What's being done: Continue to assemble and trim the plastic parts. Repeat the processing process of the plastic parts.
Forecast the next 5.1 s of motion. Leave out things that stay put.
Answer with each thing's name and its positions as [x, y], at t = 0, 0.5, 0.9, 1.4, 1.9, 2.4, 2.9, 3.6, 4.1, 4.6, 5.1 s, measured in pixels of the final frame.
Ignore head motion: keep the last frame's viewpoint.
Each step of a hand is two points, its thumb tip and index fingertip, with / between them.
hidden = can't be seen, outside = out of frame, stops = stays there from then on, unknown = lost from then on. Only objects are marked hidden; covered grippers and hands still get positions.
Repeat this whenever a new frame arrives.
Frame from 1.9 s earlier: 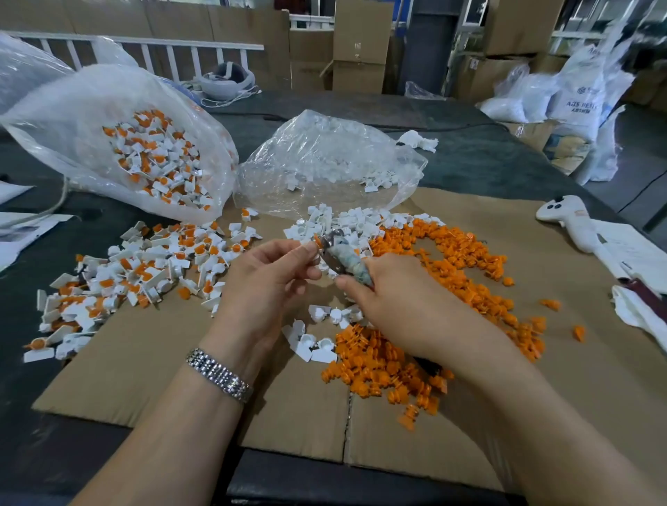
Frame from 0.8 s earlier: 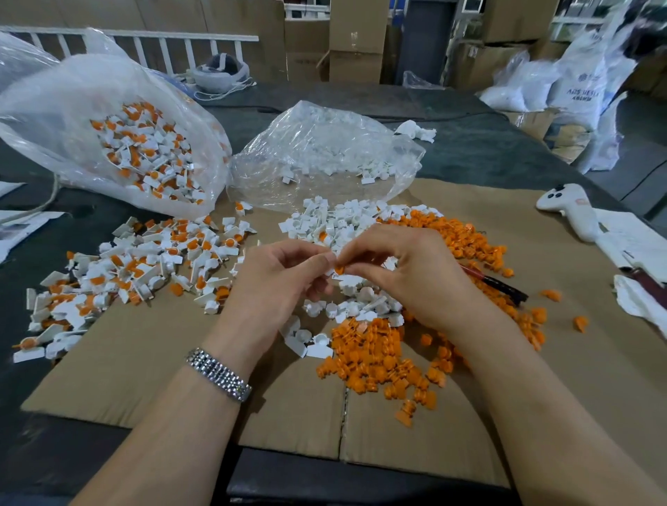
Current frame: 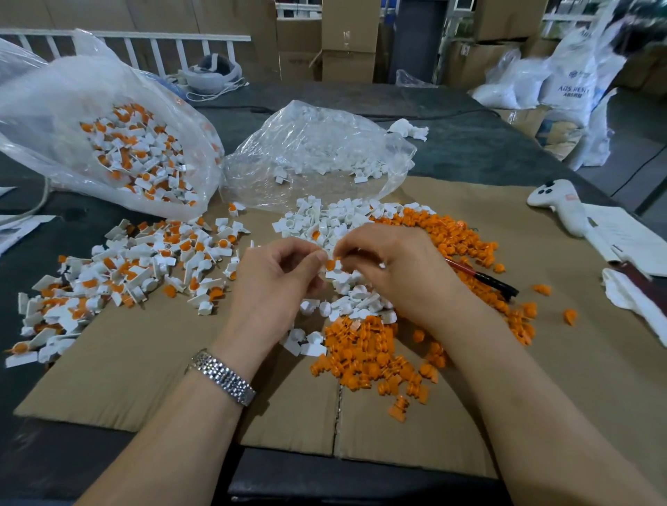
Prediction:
cutting pliers with taped handle: [460, 267] [460, 267] [460, 267] [460, 267] [460, 267] [460, 267] [460, 267] [460, 267] [460, 267] [420, 264] [419, 254]
small white plastic part: hidden hidden [309, 306] [330, 257] [338, 254] [335, 249] [337, 255] [333, 248] [328, 249] [325, 245] [316, 242]
small orange plastic cap: hidden hidden hidden [375, 228] [342, 244] [344, 248] [345, 247] [346, 246] [341, 253] [336, 248] [325, 243]
left hand: [318, 251]/[323, 254] [316, 291]/[317, 279] [314, 311]/[314, 304] [323, 263]/[331, 251] [336, 266]/[331, 251] [329, 257]/[334, 240] [342, 263]/[336, 245] [338, 255]/[337, 239] [335, 262]/[332, 257] [331, 254]/[329, 248] [324, 246]/[320, 247]
right hand: [347, 257]/[335, 248] [417, 276]/[403, 274] [391, 292]/[391, 281] [386, 226]/[375, 226] [351, 245]/[349, 242] [349, 248]/[349, 247] [342, 246]/[353, 256] [347, 257]/[343, 234] [341, 261]/[334, 240] [418, 258]/[450, 260] [409, 267]/[430, 274]

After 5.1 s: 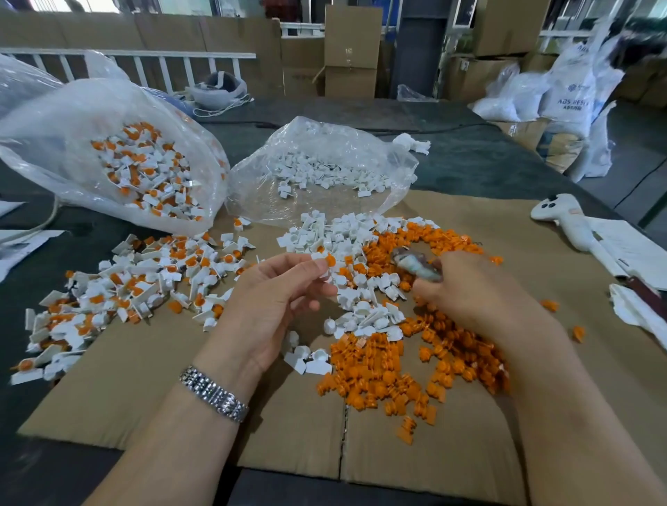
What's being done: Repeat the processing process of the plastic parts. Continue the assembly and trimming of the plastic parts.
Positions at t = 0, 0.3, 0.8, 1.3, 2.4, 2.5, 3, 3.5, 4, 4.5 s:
cutting pliers with taped handle: [424, 270] [391, 257] [348, 269] [360, 265] [484, 279] stops
small white plastic part: [321, 260] [312, 250] [306, 250] [294, 245] hidden hidden hidden hidden hidden hidden
small orange plastic cap: [330, 261] [320, 246] [313, 248] [301, 241] hidden hidden hidden hidden hidden hidden
small white plastic part: hidden hidden hidden hidden [321, 288] [322, 290] [331, 272] stops
small orange plastic cap: hidden hidden hidden hidden hidden hidden [353, 260] [338, 265] stops
left hand: [329, 263]/[325, 264] [318, 251]/[316, 249] [313, 255]/[308, 256] [298, 246]/[296, 249] [317, 294]/[315, 287] [319, 296]/[316, 289] [329, 292]/[338, 274] [341, 279]/[339, 257] [334, 275]/[339, 255] [337, 271]/[331, 265]
right hand: [414, 283]/[435, 289] [374, 272]/[392, 298] [330, 282]/[351, 303] [331, 270]/[369, 300] [381, 304]/[377, 297] [383, 306]/[375, 297] [359, 266]/[367, 257] [342, 263]/[348, 265] [346, 272]/[340, 253] [345, 270]/[341, 250]

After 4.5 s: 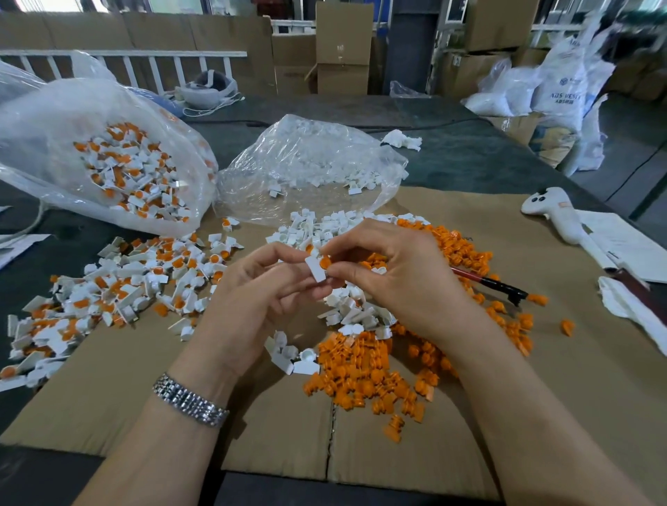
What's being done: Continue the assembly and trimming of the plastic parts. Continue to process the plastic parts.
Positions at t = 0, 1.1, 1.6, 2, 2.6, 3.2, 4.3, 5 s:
cutting pliers with taped handle: [469, 275] [404, 233] [330, 266] [318, 274] [394, 229] [407, 257] hidden [470, 282]
small white plastic part: [316, 268] [295, 255] [287, 251] [288, 256] [227, 246] hidden hidden hidden
small orange plastic cap: [325, 262] [304, 253] [296, 248] [294, 251] hidden hidden hidden hidden
small white plastic part: hidden hidden hidden hidden hidden [332, 312] [322, 278] [322, 273]
small orange plastic cap: hidden hidden hidden hidden hidden hidden [340, 259] [329, 269]
left hand: [321, 270]/[316, 264] [302, 258]/[299, 255] [294, 251]/[293, 249] [294, 262]/[292, 259] [224, 250]/[220, 235] [341, 313]/[327, 311] [326, 287]/[318, 272] [315, 275]/[320, 271]
right hand: [330, 268]/[326, 248] [396, 236]/[405, 263] [320, 276]/[339, 295] [302, 278]/[337, 299] [374, 232]/[401, 257] [385, 269]/[420, 265] [351, 264]/[348, 254] [338, 269]/[330, 265]

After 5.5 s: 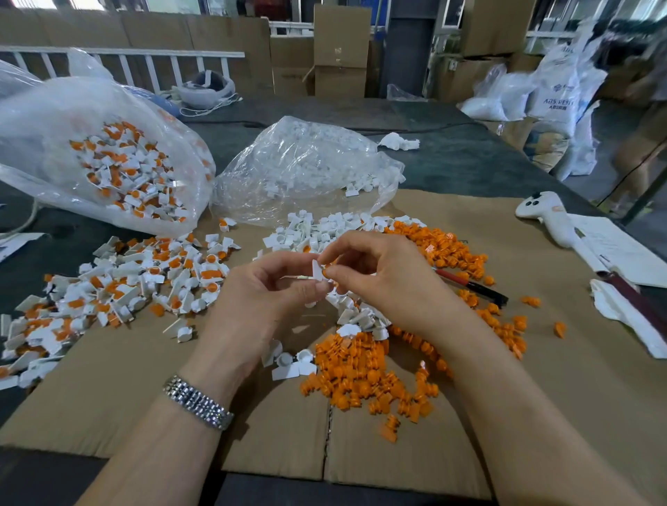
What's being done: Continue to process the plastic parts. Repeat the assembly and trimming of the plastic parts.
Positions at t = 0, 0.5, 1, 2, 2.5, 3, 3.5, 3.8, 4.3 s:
cutting pliers with taped handle: [456, 281] [456, 281] [456, 281] [413, 250] [332, 256] [309, 265] [330, 253] [398, 232] [408, 255]
small white plastic part: [317, 271] [318, 275] [315, 269] [298, 256] [282, 243] [276, 247] [272, 247] hidden hidden
small orange plastic cap: [325, 268] [329, 274] [326, 272] [309, 258] [291, 242] [284, 244] [280, 240] hidden hidden
left hand: [330, 285]/[324, 262] [327, 289]/[327, 264] [314, 277]/[315, 272] [305, 260]/[300, 255] [287, 246]/[280, 243] [282, 252]/[275, 253] [268, 244]/[272, 246] [257, 249]/[265, 251] [319, 292]/[315, 282]
right hand: [330, 270]/[321, 262] [334, 284]/[326, 266] [325, 275]/[321, 258] [411, 259]/[430, 277] [338, 274]/[342, 297] [302, 279]/[324, 297] [317, 254]/[347, 300] [385, 245]/[407, 249] [390, 267]/[428, 262]

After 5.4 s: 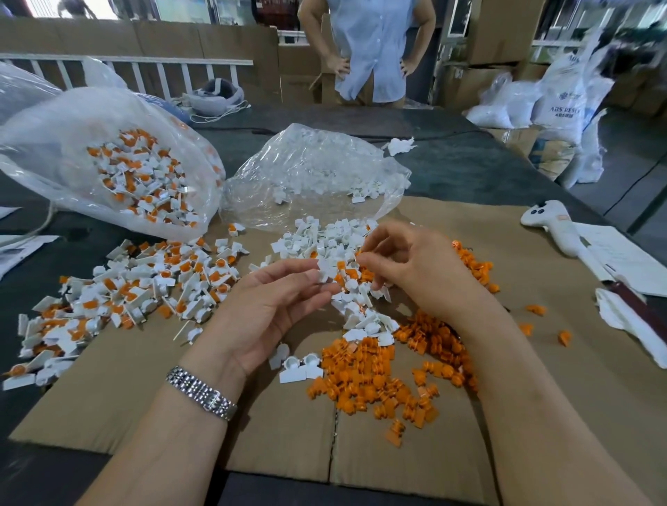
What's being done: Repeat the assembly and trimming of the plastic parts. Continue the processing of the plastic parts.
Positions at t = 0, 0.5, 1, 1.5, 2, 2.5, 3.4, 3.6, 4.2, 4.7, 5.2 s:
cutting pliers with taped handle: hidden [455, 287] [455, 287] [455, 287] [455, 287] [455, 287] [455, 287] [455, 287] [417, 277] [366, 264] [339, 277]
small white plastic part: [322, 274] [327, 280] [327, 277] [327, 276] [313, 261] [311, 261] [313, 269] [312, 269] [308, 265] [295, 255] [297, 261]
small orange plastic cap: [360, 254] [332, 273] [333, 275] [333, 277] [325, 261] [321, 266] [324, 273] [323, 273] [318, 267] [303, 253] [305, 259]
left hand: [317, 279]/[323, 267] [324, 285]/[330, 273] [325, 286]/[327, 270] [328, 284]/[326, 271] [314, 270]/[316, 258] [312, 265]/[315, 261] [319, 276]/[319, 273] [320, 277]/[318, 274] [316, 271]/[314, 266] [299, 256]/[299, 255] [302, 260]/[301, 261]
right hand: [358, 258]/[364, 254] [337, 277]/[338, 270] [339, 278]/[336, 270] [336, 277]/[336, 272] [327, 272]/[324, 253] [322, 278]/[322, 257] [325, 281]/[320, 261] [325, 282]/[318, 262] [408, 287]/[438, 290] [367, 286]/[371, 306] [329, 290]/[351, 313]

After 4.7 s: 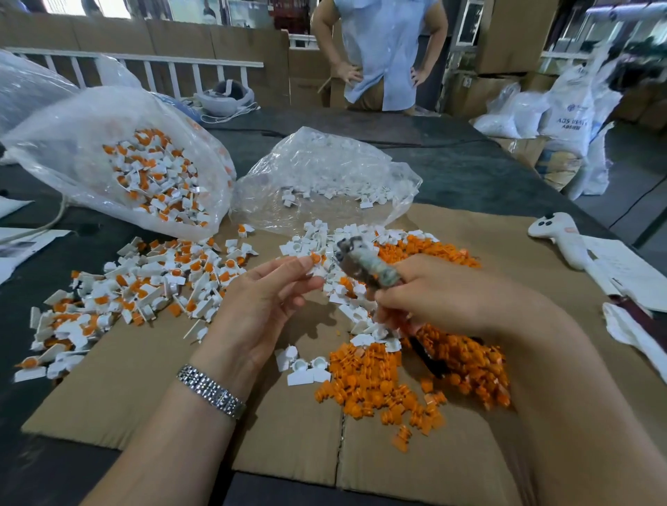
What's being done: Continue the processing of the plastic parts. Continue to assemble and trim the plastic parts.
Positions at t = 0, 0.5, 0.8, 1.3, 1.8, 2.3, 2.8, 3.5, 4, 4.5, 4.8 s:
cutting pliers with taped handle: [379, 271] [354, 284] [348, 289] [404, 265] [427, 297] stops
small white plastic part: [307, 259] [309, 264] [311, 271] [318, 272] [329, 289] [338, 279] [337, 276] [258, 275] hidden hidden hidden
small orange plastic cap: [315, 258] [316, 263] [318, 267] [328, 273] [334, 273] [340, 273] [345, 272] hidden hidden hidden hidden
left hand: [311, 260]/[311, 259] [314, 265]/[312, 265] [315, 275]/[314, 275] [316, 271]/[319, 269] [325, 276]/[326, 280] [335, 281]/[335, 281] [336, 279]/[337, 279] [269, 265]/[273, 250] [373, 328]/[356, 319] [367, 315]/[372, 303] [364, 314]/[356, 307]
right hand: [377, 292]/[380, 312] [340, 294]/[361, 319] [331, 298]/[355, 319] [384, 274]/[419, 282] [329, 277]/[343, 296] [339, 279]/[357, 306] [340, 276]/[348, 307] [391, 299]/[385, 292] [402, 352]/[400, 328] [398, 289]/[393, 286] [390, 286]/[383, 282]

